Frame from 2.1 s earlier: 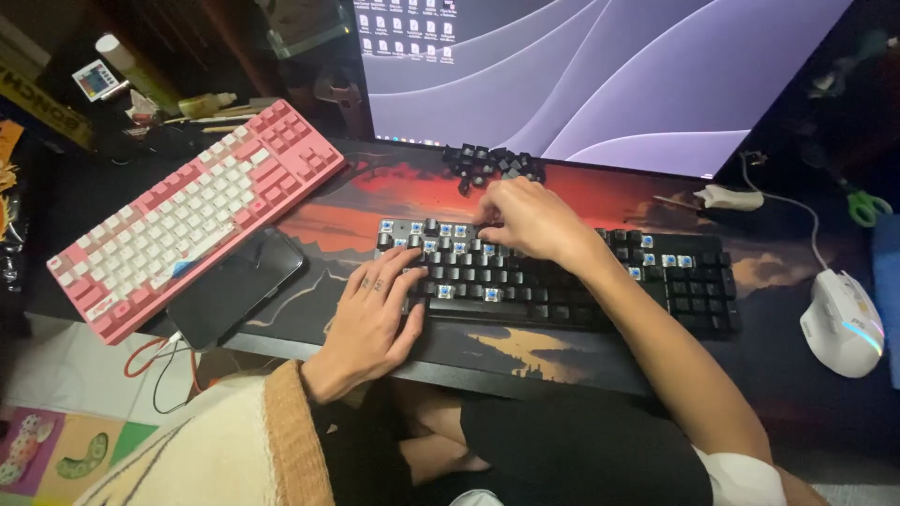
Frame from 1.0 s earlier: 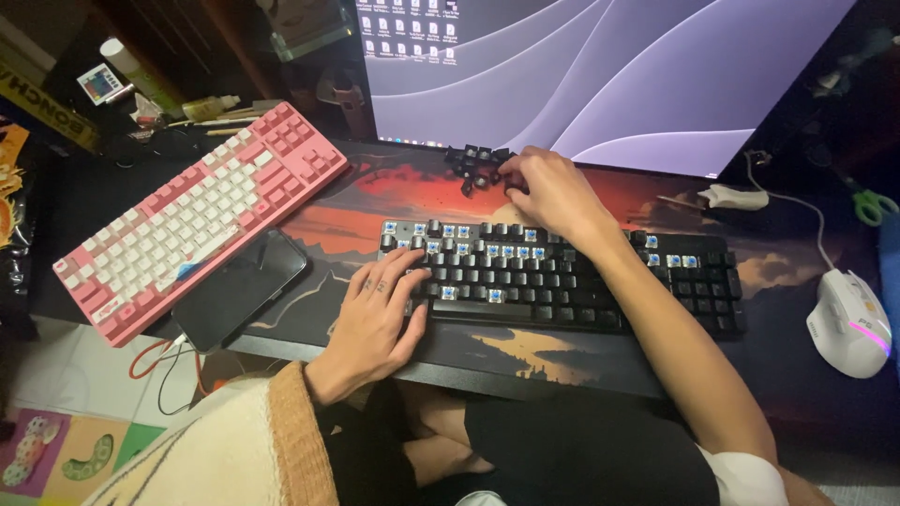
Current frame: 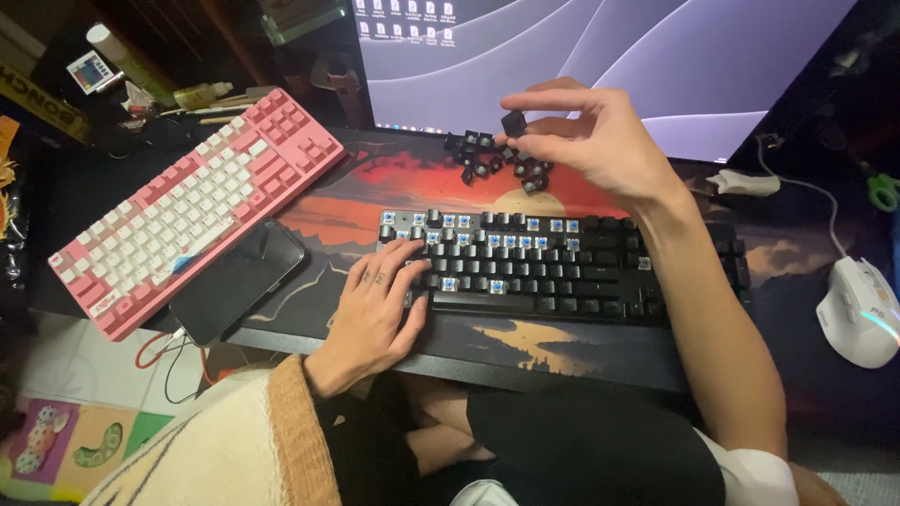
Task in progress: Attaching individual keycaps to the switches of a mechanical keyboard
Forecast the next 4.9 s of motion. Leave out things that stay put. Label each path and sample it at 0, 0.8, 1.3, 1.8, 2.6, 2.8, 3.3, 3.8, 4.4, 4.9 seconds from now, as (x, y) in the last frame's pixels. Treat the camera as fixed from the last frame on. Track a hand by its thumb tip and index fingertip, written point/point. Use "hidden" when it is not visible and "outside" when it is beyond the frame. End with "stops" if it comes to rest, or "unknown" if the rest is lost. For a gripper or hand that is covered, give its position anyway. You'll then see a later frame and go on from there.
black keycap: (513, 124) (547, 205) (554, 219) (559, 223) stops
black keycap: hidden hidden hidden hidden (533, 145) (538, 149) (573, 143) (581, 176) (682, 181) (665, 227)
right hand: (512, 146)/(500, 109) (551, 216)/(542, 199) (559, 231)/(553, 216) (545, 222)/(544, 208) (535, 160)/(527, 143) (533, 169)/(533, 144) (576, 163)/(584, 131) (580, 195)/(566, 176) (682, 193)/(692, 167) (668, 239)/(662, 219)

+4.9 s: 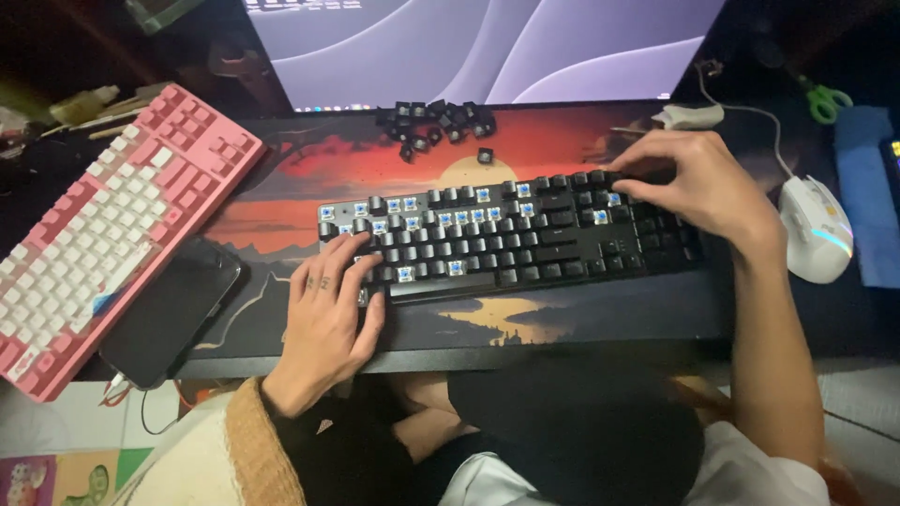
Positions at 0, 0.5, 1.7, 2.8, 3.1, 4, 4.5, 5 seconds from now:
black keycap: (485, 156) (485, 156) (502, 157) (600, 215) (588, 221) hidden hidden hidden
black keycap: hidden hidden hidden hidden hidden (480, 121) (478, 107) (529, 133)
right hand: (617, 190)/(609, 170) (615, 188)/(608, 172) (500, 176)/(488, 134) (600, 232)/(612, 210) (594, 235)/(606, 219) (480, 149)/(472, 110) (474, 120)/(469, 94) (531, 153)/(523, 113)

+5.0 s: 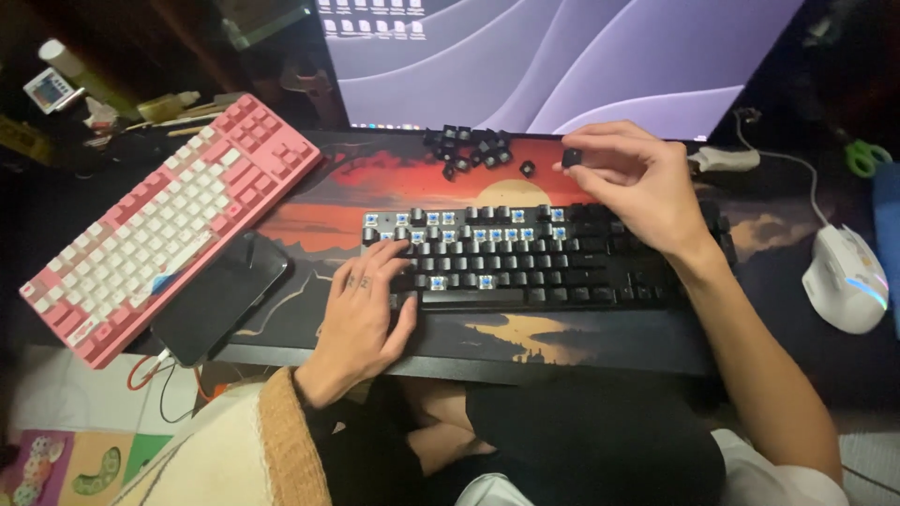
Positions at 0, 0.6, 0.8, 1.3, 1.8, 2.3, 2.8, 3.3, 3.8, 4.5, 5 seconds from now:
black keycap: (571, 157) (703, 201) (696, 221) (685, 230) hidden hidden hidden hidden hidden hidden (671, 225)
black keycap: (527, 167) (527, 167) (527, 167) (527, 167) (527, 167) (536, 168) (561, 178) (669, 217) (666, 228) hidden hidden
right hand: (571, 177)/(567, 139) (706, 214)/(698, 190) (705, 233)/(695, 213) (695, 231)/(685, 224) (606, 188)/(599, 169) (527, 190)/(539, 158) (549, 196)/(560, 171) (675, 228)/(675, 210) (679, 238)/(671, 222) (578, 168)/(583, 169) (504, 182)/(496, 159)

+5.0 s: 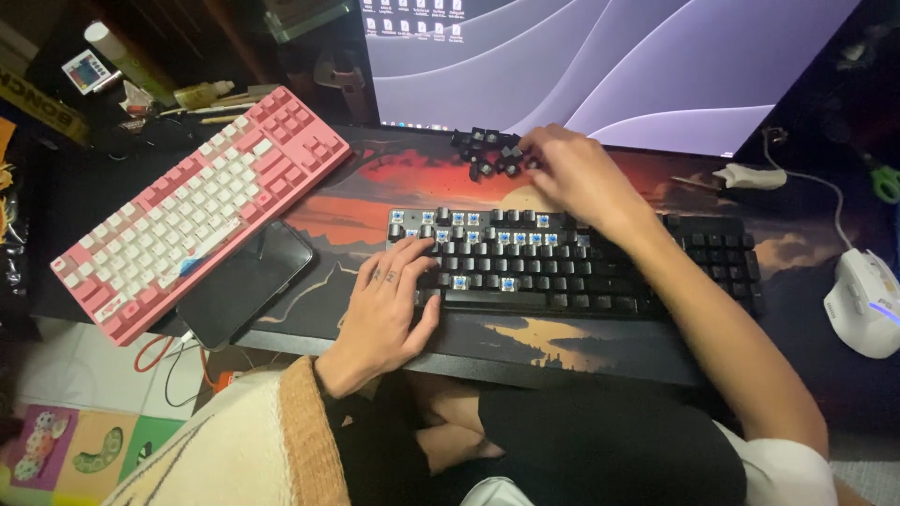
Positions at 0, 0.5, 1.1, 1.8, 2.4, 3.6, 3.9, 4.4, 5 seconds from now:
black keycap: (530, 157) (572, 169) (605, 210) (586, 237) stops
black keycap: hidden hidden hidden hidden hidden (550, 143) (574, 138) (579, 158) (511, 273)
right hand: (532, 188)/(526, 165) (580, 172)/(557, 151) (603, 228)/(594, 207) (596, 242)/(590, 237) (593, 247)/(595, 240) (536, 159)/(546, 141) (571, 155)/(573, 132) (578, 172)/(577, 149) (527, 289)/(511, 273)

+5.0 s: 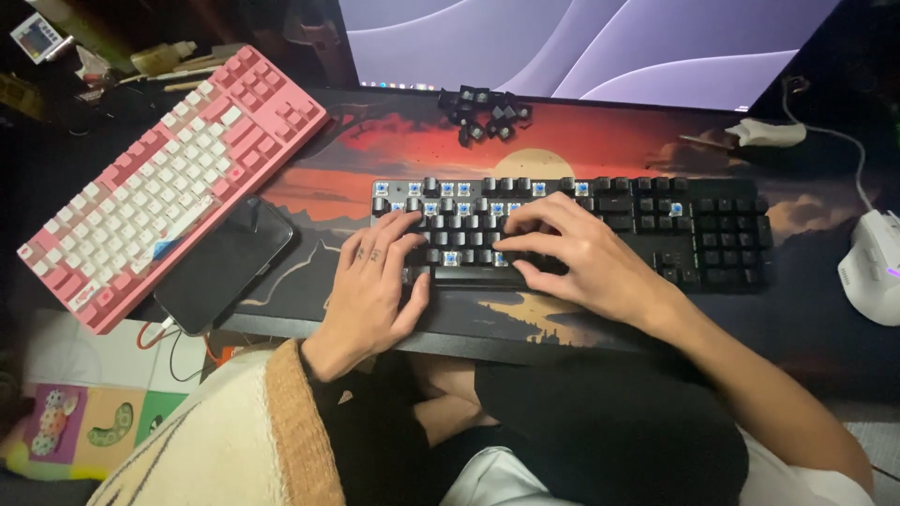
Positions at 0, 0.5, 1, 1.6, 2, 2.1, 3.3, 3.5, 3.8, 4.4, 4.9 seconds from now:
black keycap: hidden hidden hidden (512, 114) (515, 126) (528, 131) (604, 167) (589, 180) (584, 183) (582, 187) hidden
right hand: (520, 262)/(502, 246) (516, 264)/(499, 249) (509, 287)/(503, 267) (506, 139)/(502, 97) (523, 127)/(509, 90) (535, 132)/(520, 88) (604, 187)/(596, 162) (589, 196)/(585, 171) (582, 195)/(576, 177) (576, 194)/(575, 179) (513, 134)/(549, 153)

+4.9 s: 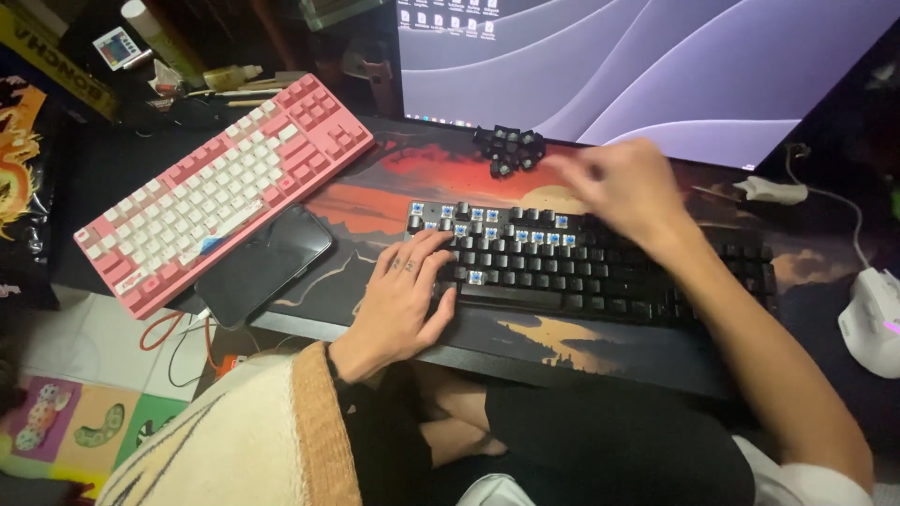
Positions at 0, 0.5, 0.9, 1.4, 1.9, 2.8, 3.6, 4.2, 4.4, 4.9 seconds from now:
black keycap: hidden (518, 161) (574, 200) (593, 185) (524, 222) (524, 229) stops
black keycap: hidden hidden hidden hidden hidden hidden (532, 157) (560, 185) (548, 208) (526, 198)
right hand: (546, 170)/(577, 190) (523, 171)/(510, 147) (584, 201)/(564, 190) (593, 202)/(579, 175) (522, 238)/(517, 220) (527, 226)/(524, 229) (536, 173)/(525, 135) (563, 202)/(560, 167) (556, 222)/(548, 197) (537, 210)/(535, 194)

